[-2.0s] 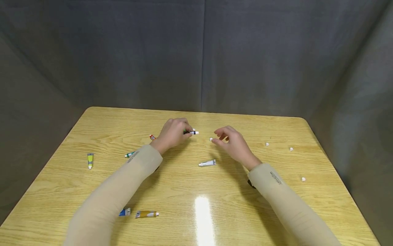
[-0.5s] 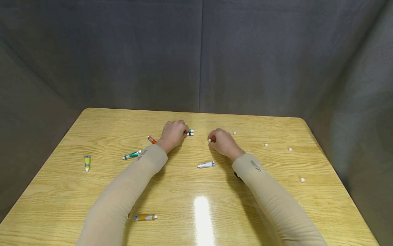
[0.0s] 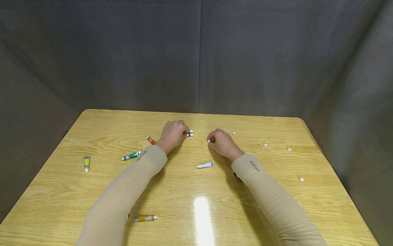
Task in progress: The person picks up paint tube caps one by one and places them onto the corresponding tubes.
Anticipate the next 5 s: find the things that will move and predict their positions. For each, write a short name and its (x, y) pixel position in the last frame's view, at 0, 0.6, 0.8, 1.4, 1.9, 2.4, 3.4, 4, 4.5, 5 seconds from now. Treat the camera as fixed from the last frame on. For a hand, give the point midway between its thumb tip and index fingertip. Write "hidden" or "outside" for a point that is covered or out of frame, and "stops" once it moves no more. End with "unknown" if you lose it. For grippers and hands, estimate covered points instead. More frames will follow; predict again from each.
white paint tube: (206, 165) (206, 165) (206, 165) (206, 165) (207, 164) (207, 163) (196, 155) (192, 152) (195, 157) (198, 160)
small white cap: (209, 141) (210, 140) (211, 138) (215, 136) (220, 140) (227, 143) (230, 145) (228, 152) (225, 154) (221, 156)
left hand: (189, 134) (194, 139) (196, 142) (205, 157) (205, 165) (204, 161) (198, 155) (196, 150) (199, 156) (202, 159)
right hand: (208, 142) (210, 141) (211, 139) (214, 136) (219, 140) (225, 143) (228, 145) (226, 151) (222, 152) (218, 155)

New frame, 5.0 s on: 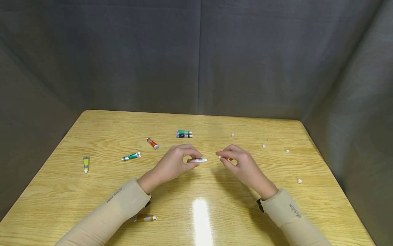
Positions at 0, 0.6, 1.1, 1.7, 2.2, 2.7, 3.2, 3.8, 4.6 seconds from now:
small white cap: (220, 157) (213, 162) (211, 162) stops
right hand: (218, 156) (214, 162) (212, 162) stops

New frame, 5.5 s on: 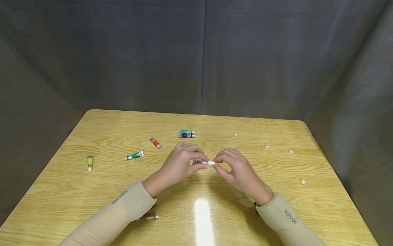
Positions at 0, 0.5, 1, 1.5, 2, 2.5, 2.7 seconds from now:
white paint tube: (202, 162) (202, 159) (194, 146) (191, 139) (189, 138) (189, 139) hidden
small white cap: (213, 163) (211, 160) (201, 147) (197, 140) (193, 138) (193, 139) hidden
left hand: (208, 162) (206, 159) (198, 147) (194, 139) stops
right hand: (213, 162) (213, 160) (226, 152) (236, 147) (239, 146) (235, 149) unknown

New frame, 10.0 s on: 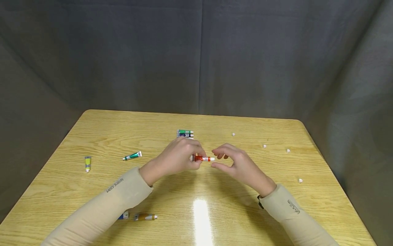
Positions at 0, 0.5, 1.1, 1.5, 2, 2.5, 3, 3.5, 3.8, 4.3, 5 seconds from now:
red paint tube: (202, 159) (202, 159) (201, 160) (202, 160) (203, 160) (204, 159) (206, 157) (205, 157) (202, 156) (193, 149) (186, 143)
small white cap: (213, 159) (214, 160) (212, 160) (213, 160) (213, 160) (214, 159) (214, 158) (213, 157) (212, 156) (202, 149) (193, 143)
left hand: (202, 157) (203, 159) (202, 159) (203, 159) (204, 159) (204, 157) (205, 155) (204, 154) (203, 154) (194, 149) (188, 143)
right hand: (212, 158) (214, 161) (213, 159) (213, 160) (213, 161) (214, 160) (213, 160) (212, 157) (213, 156) (222, 148) (230, 140)

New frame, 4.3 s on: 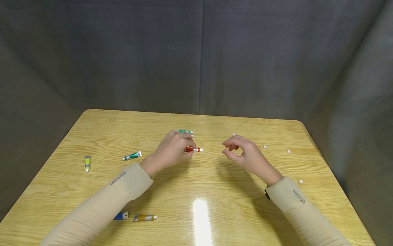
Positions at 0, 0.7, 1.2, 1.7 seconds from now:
red paint tube: (193, 150) (187, 143) stops
small white cap: (202, 150) (193, 143) stops
left hand: (195, 149) (189, 143) stops
right hand: (222, 148) (231, 140) (235, 133) (234, 133)

